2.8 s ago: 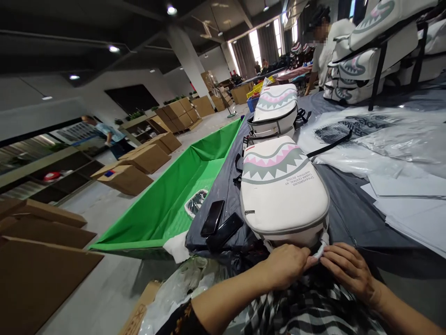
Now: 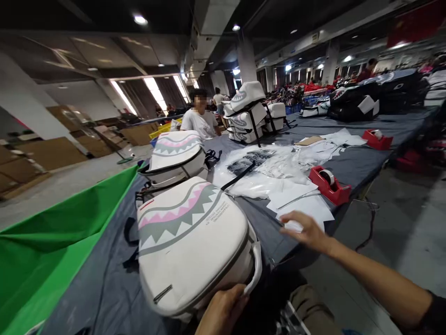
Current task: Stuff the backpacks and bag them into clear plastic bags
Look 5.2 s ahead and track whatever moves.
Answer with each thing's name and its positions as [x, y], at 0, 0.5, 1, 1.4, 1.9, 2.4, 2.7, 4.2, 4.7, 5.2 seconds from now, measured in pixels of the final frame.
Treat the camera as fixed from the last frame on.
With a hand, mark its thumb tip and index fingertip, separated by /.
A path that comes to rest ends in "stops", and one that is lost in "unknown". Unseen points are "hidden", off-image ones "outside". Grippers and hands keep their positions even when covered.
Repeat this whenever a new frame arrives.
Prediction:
white shark-print backpack with black back: [197, 247] [195, 242] [193, 238] [201, 238] [200, 238] [202, 237] [201, 237] [207, 239] [182, 256] [173, 257]
white paper handle wrap: [256, 272] [253, 268] [251, 265] [252, 267] [251, 267] [255, 266] [254, 266] [223, 324] outside outside
thin white wrapping sheet: hidden hidden hidden hidden hidden hidden hidden hidden [285, 215] [298, 216]
right hand: [284, 231]/[280, 221] [335, 180]/[341, 186] unknown

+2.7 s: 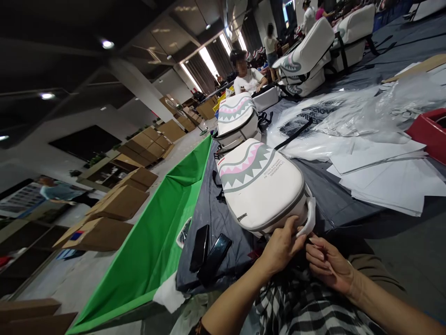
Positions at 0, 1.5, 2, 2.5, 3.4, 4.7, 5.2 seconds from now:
white shark-print backpack with black back: [262, 188] [267, 191] [249, 199] [244, 197] [247, 188] stops
white paper handle wrap: [309, 221] [282, 251] [262, 252] [241, 253] stops
thin white wrapping sheet: hidden hidden [359, 180] [377, 184] [319, 264] hidden [310, 253]
left hand: [304, 238]/[303, 219] [287, 237]/[296, 230] [260, 250]/[247, 231] [232, 242]/[228, 222] [312, 246]/[311, 245] [258, 254]/[270, 253] [280, 249]/[283, 250]
right hand: [311, 238]/[311, 245] [222, 230]/[221, 231] [332, 183]/[336, 185] [356, 168]/[364, 172] [314, 242]/[320, 237] unknown

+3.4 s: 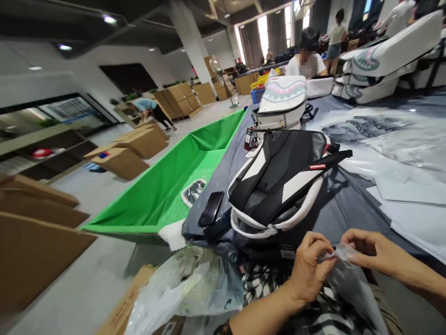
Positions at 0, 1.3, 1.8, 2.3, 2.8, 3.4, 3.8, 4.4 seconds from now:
thin white wrapping sheet: [348, 279] hidden [330, 263] [304, 259] [298, 256] [275, 262] [273, 258] [277, 256]
left hand: [341, 258]/[336, 257] [276, 242]/[282, 245] [302, 247]/[302, 249] [298, 259]/[291, 247] [275, 241]/[278, 238] [274, 234]/[275, 231] [274, 237]/[279, 234] [277, 236]/[280, 240]

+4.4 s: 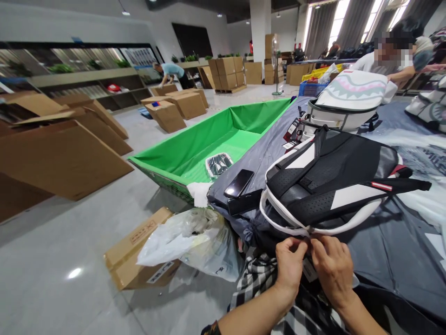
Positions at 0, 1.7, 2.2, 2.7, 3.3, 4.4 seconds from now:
thin white wrapping sheet: [309, 261] [317, 272] [315, 269] [313, 265] [318, 252] [315, 254]
right hand: [315, 241]/[311, 241] outside outside outside [326, 243]/[322, 248] [322, 241]/[320, 256]

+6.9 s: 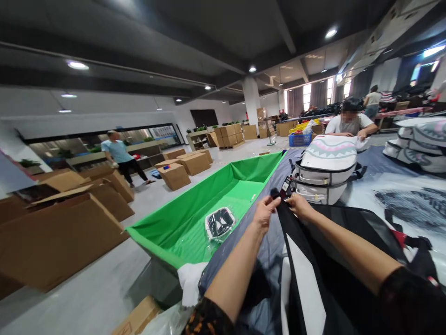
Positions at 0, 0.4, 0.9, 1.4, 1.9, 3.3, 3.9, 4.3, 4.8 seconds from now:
white shark-print backpack with black back: [345, 270] [363, 296] [360, 281] [360, 282] [377, 294] [350, 281] [352, 317] [363, 323] [347, 293]
left hand: [282, 196]/[277, 199] [319, 201]/[311, 206] [380, 234]/[382, 227] [395, 245]/[407, 250] [382, 226]/[389, 223] [352, 333]/[352, 308] [323, 229]/[315, 214] [322, 238]/[320, 231] [354, 249]/[336, 229]
right hand: [285, 206]/[283, 204] [344, 310]/[337, 311] [420, 214]/[420, 229] [412, 250]/[416, 249] [445, 250]/[444, 250] [333, 203]/[340, 201] [354, 224]/[350, 218] [350, 244]/[351, 237] [344, 224]/[344, 221]

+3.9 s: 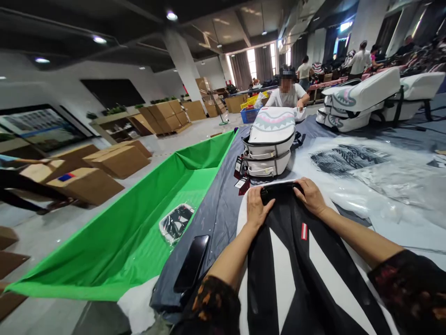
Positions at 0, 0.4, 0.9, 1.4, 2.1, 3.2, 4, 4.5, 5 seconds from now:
white shark-print backpack with black back: [296, 261] [305, 259] [294, 243] [290, 236] [296, 237] [291, 241] [300, 251] [293, 224] [292, 224]
clear plastic bag with black print: [355, 165] [355, 165] [355, 165] [355, 165] [355, 165] [355, 165] [355, 165] [355, 165] [348, 173]
left hand: [273, 200]/[265, 188] [275, 206]/[273, 201] [297, 208]/[285, 195] [297, 210]/[288, 196] [286, 198]/[283, 188] [294, 240]/[297, 223] [311, 228]/[298, 209] [304, 227]/[298, 205] [305, 223]/[298, 203]
right hand: [295, 188]/[293, 183] [295, 204]/[296, 198] [290, 189]/[291, 186] [300, 191]/[296, 184] [295, 202]/[291, 196] [292, 283]/[291, 281] [309, 209]/[304, 207] [306, 172]/[309, 173] unknown

